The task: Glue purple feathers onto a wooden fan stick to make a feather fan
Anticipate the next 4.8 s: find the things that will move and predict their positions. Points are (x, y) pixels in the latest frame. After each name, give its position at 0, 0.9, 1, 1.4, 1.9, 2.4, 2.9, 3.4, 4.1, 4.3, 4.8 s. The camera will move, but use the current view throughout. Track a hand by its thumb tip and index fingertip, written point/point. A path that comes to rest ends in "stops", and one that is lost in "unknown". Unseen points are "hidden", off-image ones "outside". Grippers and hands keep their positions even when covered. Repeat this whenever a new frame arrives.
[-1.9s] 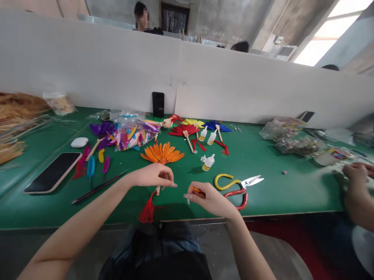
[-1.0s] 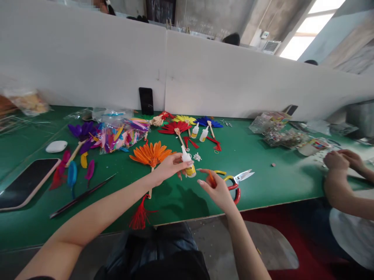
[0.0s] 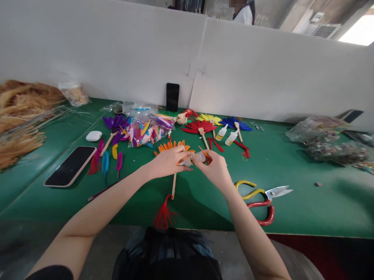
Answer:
small glue bottle with yellow label: (199, 158) (182, 149) (182, 149) (181, 149) (181, 151) (181, 152) (181, 154) (181, 155) (181, 153) (180, 152) (175, 150)
single orange feather: (206, 156) (190, 152) (190, 152) (190, 153) (190, 155) (190, 155) (190, 156) (190, 157) (190, 156) (190, 155) (188, 161)
left hand: (191, 169)/(193, 158) (182, 159)/(182, 155) (181, 158)/(182, 155) (183, 160)/(185, 154) (183, 161)/(185, 155) (182, 161)/(185, 157) (181, 162)/(183, 159) (182, 163)/(184, 159) (181, 161)/(179, 159) (185, 160)/(182, 155) (181, 158)/(176, 155)
right hand: (193, 158)/(199, 163) (178, 151)/(182, 150) (178, 151)/(182, 150) (178, 153)/(182, 153) (179, 154)/(183, 154) (178, 155)/(185, 157) (179, 157)/(185, 158) (179, 157)/(187, 160) (177, 157)/(182, 154) (180, 157)/(182, 147) (186, 165)/(182, 164)

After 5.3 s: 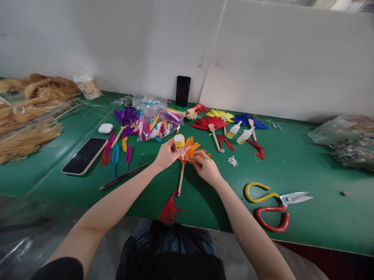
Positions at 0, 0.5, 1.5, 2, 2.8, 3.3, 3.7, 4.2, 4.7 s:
orange feather fan with red tassel: (187, 152) (187, 152) (187, 152) (187, 152) (187, 152) (187, 154) (177, 156) stops
small glue bottle with yellow label: (180, 143) (166, 131) (201, 157) (221, 162) (224, 164) stops
single orange feather: (197, 157) (197, 159) (211, 160) (235, 163) (262, 181) (201, 179) (197, 178) (189, 165) (189, 162)
left hand: (188, 150)/(182, 148) (176, 131)/(172, 134) (197, 150)/(195, 163) (191, 166)/(195, 176) (178, 165)/(175, 165) (183, 173)/(178, 178) (173, 176)/(167, 182) (162, 161)/(161, 164) (160, 162)/(167, 152)
right hand: (192, 162)/(187, 161) (193, 160)/(190, 159) (193, 160)/(196, 153) (219, 159)/(226, 164) (244, 172)/(249, 165) (201, 177)/(195, 182) (193, 177)/(201, 183) (184, 164)/(190, 164) (190, 159)/(189, 157)

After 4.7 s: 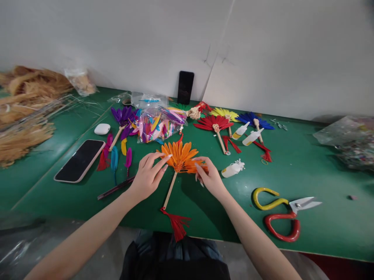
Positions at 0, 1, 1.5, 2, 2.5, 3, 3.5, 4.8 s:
left hand: (164, 168)/(171, 157) (172, 181)/(181, 167) (173, 182)/(181, 168) (171, 180)/(180, 166) (168, 177)/(177, 162) (160, 174)/(165, 157) (157, 183)/(158, 168) (183, 193)/(183, 180)
right hand: (196, 165)/(195, 162) (192, 165)/(194, 160) (192, 166)/(195, 158) (191, 167)/(203, 153) (199, 163)/(209, 150) (210, 181)/(204, 181) (222, 190)/(211, 186) (240, 186)/(211, 182)

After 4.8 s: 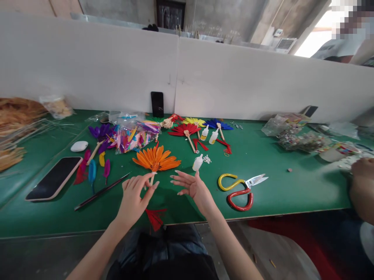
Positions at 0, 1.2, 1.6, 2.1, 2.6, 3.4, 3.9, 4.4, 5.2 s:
left hand: (155, 185)/(155, 176) (137, 164)/(138, 171) (137, 177)/(136, 170) (141, 172)/(147, 166) (145, 169)/(153, 165) (145, 170)/(153, 165) (144, 168)/(152, 164) (130, 171)/(134, 167) (121, 146)/(111, 143)
right hand: (196, 170)/(177, 173) (192, 182)/(181, 175) (177, 179)/(173, 184) (165, 174)/(162, 170) (164, 174)/(159, 169) (165, 175)/(161, 169) (167, 172)/(162, 166) (171, 178)/(168, 172) (165, 174)/(159, 173)

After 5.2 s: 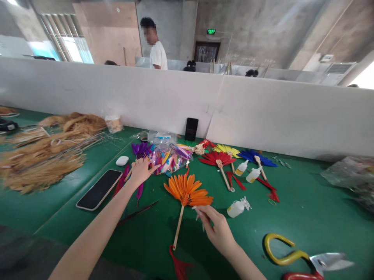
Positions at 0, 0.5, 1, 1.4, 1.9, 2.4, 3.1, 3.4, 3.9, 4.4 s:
left hand: (157, 166)/(148, 161) (164, 154)/(158, 143) (162, 146)/(162, 141) (153, 148)/(151, 141) (187, 228)/(175, 231) (184, 219)/(179, 227) (184, 224)/(174, 230) (185, 222)/(180, 227) stops
right hand: (202, 215)/(195, 212) (196, 215)/(195, 216) (198, 215)/(196, 218) (203, 213)/(200, 217) (210, 212)/(207, 217) (204, 215)/(200, 207) (194, 211)/(189, 195) (191, 214)/(185, 197) stops

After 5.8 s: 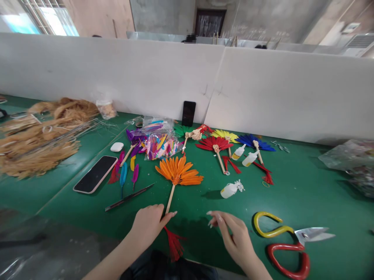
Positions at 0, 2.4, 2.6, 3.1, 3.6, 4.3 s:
purple feather fan with red tassel: (134, 139) (116, 131) (113, 113) (204, 155) (223, 178) (211, 192)
left hand: (172, 211)/(160, 219) (122, 140)/(117, 146) (120, 136)/(115, 140) (194, 215)/(186, 216) (203, 190)/(198, 188) (192, 162)/(186, 147)
right hand: (219, 219)/(209, 215) (195, 220)/(195, 228) (197, 220)/(193, 226) (208, 184)/(199, 168) (220, 200)/(212, 191) (208, 207)/(203, 201)

